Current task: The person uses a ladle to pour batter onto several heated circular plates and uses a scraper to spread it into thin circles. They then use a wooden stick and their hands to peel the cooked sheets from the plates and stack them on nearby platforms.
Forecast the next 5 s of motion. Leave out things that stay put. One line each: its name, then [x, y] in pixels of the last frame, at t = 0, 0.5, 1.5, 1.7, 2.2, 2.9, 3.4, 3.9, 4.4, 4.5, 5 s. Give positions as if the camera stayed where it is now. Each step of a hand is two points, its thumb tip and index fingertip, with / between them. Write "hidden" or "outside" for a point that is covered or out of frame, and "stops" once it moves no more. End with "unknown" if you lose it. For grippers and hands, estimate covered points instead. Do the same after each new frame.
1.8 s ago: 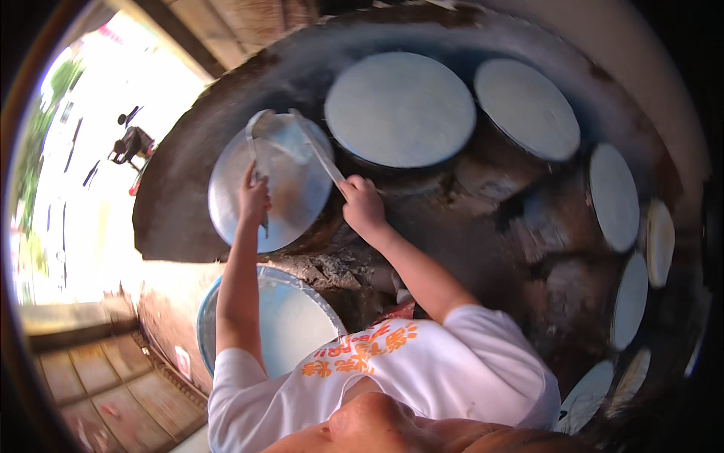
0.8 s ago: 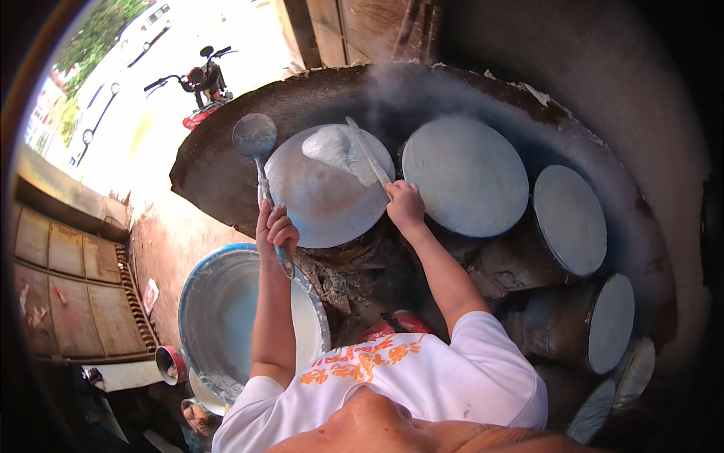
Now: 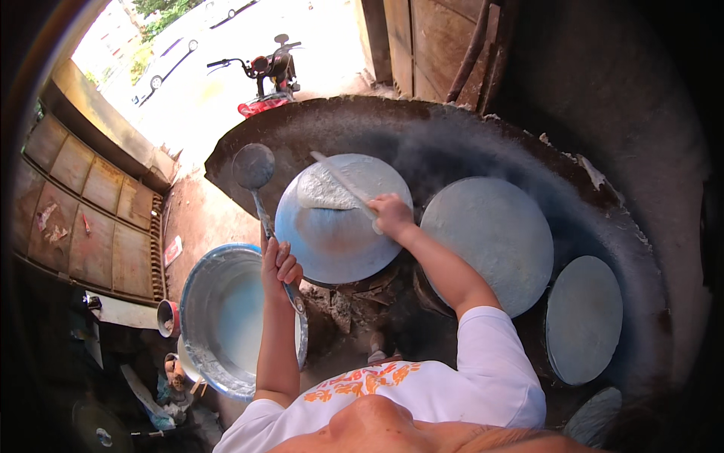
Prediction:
metal ladle: [261, 211] [257, 219] [269, 216] [249, 221] [173, 275] [205, 281] [293, 250] [358, 215] [329, 223] [319, 217] [296, 262]
long flat scraper with wooden handle: [347, 188] [352, 172] [368, 210] [339, 254] [303, 270] [367, 290] [399, 245] [400, 228] [378, 244] [390, 255] [382, 239]
left hand: [268, 241]/[274, 241] [266, 249]/[262, 232] [264, 252]/[273, 273] [246, 266]/[257, 286] [189, 313]/[179, 277] [222, 323]/[209, 285] [310, 298]/[294, 256] [338, 235]/[345, 228] [324, 219]/[312, 232] [321, 217]/[311, 228] [281, 263]/[272, 280]
right hand: [383, 210]/[373, 202] [380, 196]/[372, 187] [402, 250]/[390, 239] [403, 279]/[389, 270] [300, 283]/[305, 280] [370, 310]/[371, 301] [406, 277]/[407, 266] [412, 279]/[412, 267] [404, 286]/[401, 277] [405, 297]/[405, 287] [377, 289]/[379, 278]

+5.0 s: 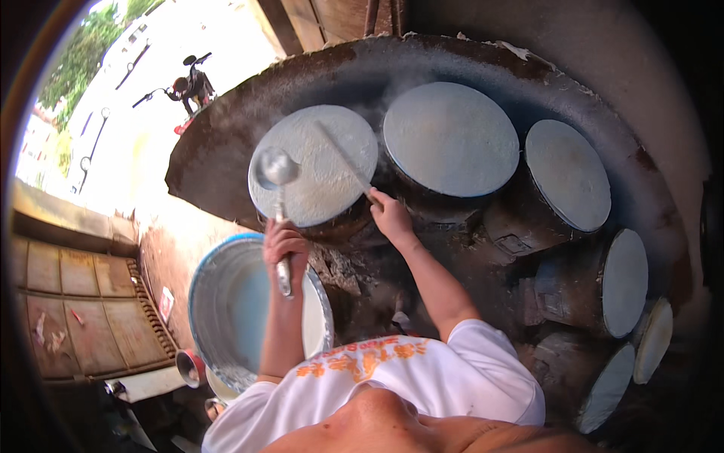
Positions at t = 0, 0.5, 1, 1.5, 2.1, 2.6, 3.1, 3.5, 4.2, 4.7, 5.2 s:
metal ladle: [281, 212] [292, 266] hidden hidden hidden hidden hidden hidden hidden hidden hidden
long flat scraper with wooden handle: [348, 164] [517, 154] [528, 163] [575, 151] [616, 149] [580, 119] [635, 183] [630, 328] hidden outside [615, 369]
thin round cooked sheet: [567, 177] [567, 177] [567, 177] [575, 170] [576, 169] [567, 130] [591, 166] [599, 317] outside outside outside
left hand: [266, 221]/[265, 239] [278, 265]/[288, 262] [300, 201]/[296, 198] [556, 192]/[562, 183] [554, 174]/[561, 166] [542, 94]/[546, 90] [574, 101]/[582, 97] [646, 287]/[648, 288] outside [606, 431]/[609, 435] [600, 301]/[608, 301]
right hand: [366, 212]/[362, 201] [537, 213]/[539, 204] [561, 208]/[562, 205] [590, 193]/[593, 195] [605, 179]/[607, 187] [591, 153]/[596, 148] [608, 225]/[607, 223] [573, 367]/[576, 367] outside outside [596, 402]/[602, 398]

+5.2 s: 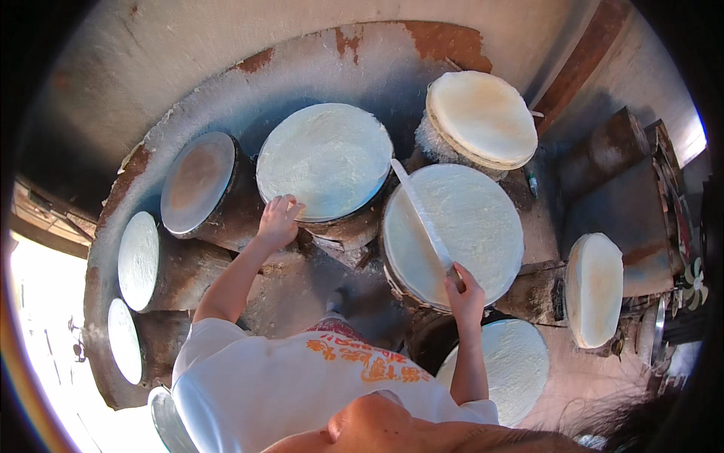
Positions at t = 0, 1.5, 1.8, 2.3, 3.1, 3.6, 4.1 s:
long flat scraper with wooden handle: [428, 226] [449, 205] [458, 182] [433, 198] [419, 90] [445, 36] [562, 139]
thin round cooked sheet: [325, 161] [326, 157] [327, 151] [332, 131] [334, 83] [380, 61] [496, 113]
left hand: [295, 220]/[305, 208] [289, 203]/[294, 192] [302, 174]/[298, 172] [287, 129]/[282, 128] [314, 46]/[309, 43] [420, 22]/[418, 16] [480, 61]/[495, 51]
right hand: [450, 278]/[460, 263] [374, 201]/[375, 210] [386, 214]/[384, 227] [392, 247]/[389, 259] [386, 148]/[400, 159] [419, 97]/[434, 99] [522, 148]/[528, 154]

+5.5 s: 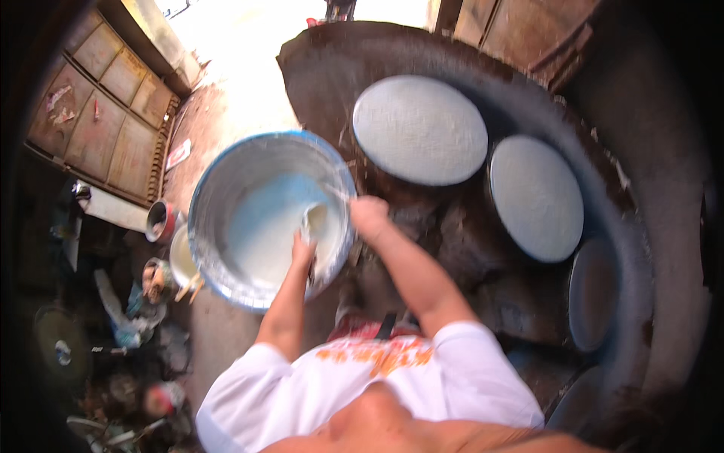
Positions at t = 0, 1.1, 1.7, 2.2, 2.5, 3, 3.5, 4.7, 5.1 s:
metal ladle: [310, 233] [298, 195] [238, 153] [215, 154] [222, 177] [294, 154] [626, 301] [603, 272] [606, 264]
long flat scraper with wooden handle: [340, 195] [336, 224] [310, 187] [305, 185] [295, 203] [375, 218] [545, 339] [594, 346] [607, 324]
left hand: [322, 240]/[317, 234] [294, 198]/[292, 215] [232, 161]/[226, 184] [209, 173]/[208, 197] [219, 184]/[211, 203] [287, 152]/[263, 174] [625, 301]/[618, 299] [599, 275]/[605, 270] [601, 270]/[609, 266]
right hand: [360, 216]/[359, 216] [355, 253]/[350, 235] [331, 232]/[327, 207] [333, 247]/[326, 222] [320, 251]/[316, 227] [391, 284]/[385, 256] [509, 375]/[524, 372] [568, 346]/[578, 343] [583, 336]/[593, 332]

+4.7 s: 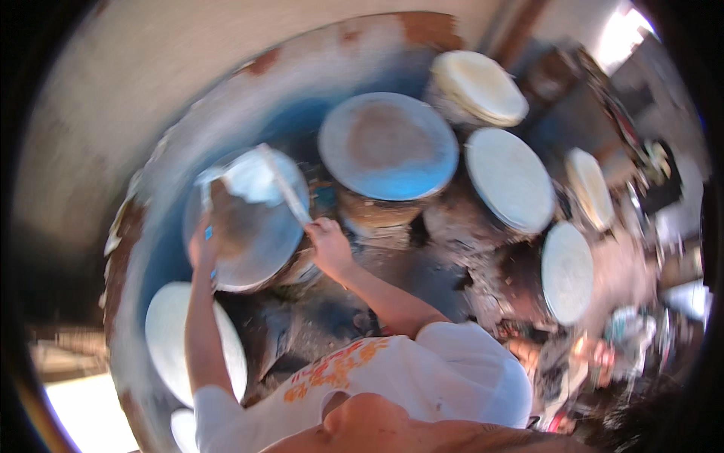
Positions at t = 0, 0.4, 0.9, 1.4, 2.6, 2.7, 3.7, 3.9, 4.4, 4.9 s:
metal ladle: [208, 221] [198, 229] [183, 251] [188, 263] [209, 295] [214, 295] [262, 315] [193, 306] [189, 377] [214, 333]
long flat scraper with wooden handle: [290, 195] [258, 184] [261, 182] [224, 204] [220, 226] [226, 226] [286, 224] [242, 277] [271, 259] [301, 228]
left hand: [214, 230]/[206, 217] [207, 235]/[198, 219] [183, 260]/[179, 249] [199, 269]/[186, 260] [230, 292]/[209, 298] [233, 295]/[212, 300] [283, 326]/[256, 316] [227, 325]/[195, 315] [223, 386]/[189, 371] [249, 349]/[213, 332]
right hand: [305, 244]/[296, 229] [286, 219]/[276, 204] [295, 202]/[281, 191] [261, 203]/[249, 206] [251, 186]/[239, 193] [258, 182]/[246, 189] [334, 203]/[323, 205] [269, 285]/[263, 278] [273, 275]/[274, 267] [315, 241]/[310, 234]

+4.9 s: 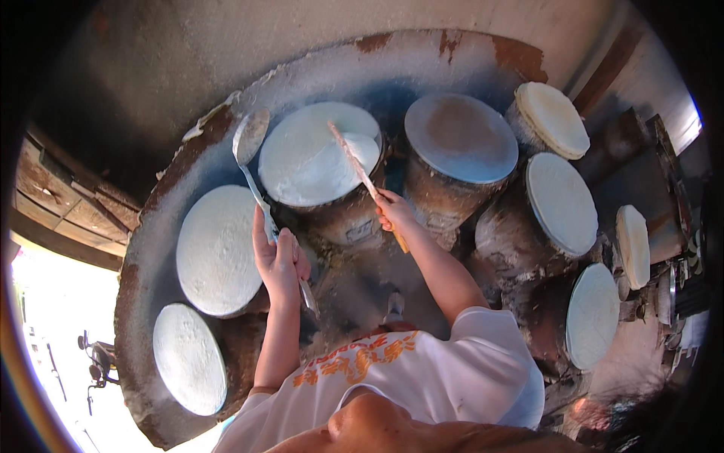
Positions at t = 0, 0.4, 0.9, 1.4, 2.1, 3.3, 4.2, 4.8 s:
metal ladle: [262, 204] [322, 157] [322, 140] [324, 170] [343, 149] [470, 117] [417, 113] [409, 131]
long flat scraper with wooden handle: [366, 181] [384, 174] [383, 148] [378, 195] [366, 195] [512, 161] [486, 125] [453, 112]
left hand: [286, 230]/[260, 206] [335, 176]/[316, 156] [319, 140]/[318, 145] [322, 165]/[320, 174] [340, 148]/[338, 174] [471, 126]/[471, 115] [412, 125]/[420, 110] [414, 145]/[410, 124]
right hand: [375, 196]/[372, 191] [404, 194]/[398, 191] [409, 173]/[403, 165] [394, 215]/[389, 209] [395, 224]/[391, 211] [496, 194]/[497, 184] [491, 163]/[490, 153] [467, 145]/[462, 138]

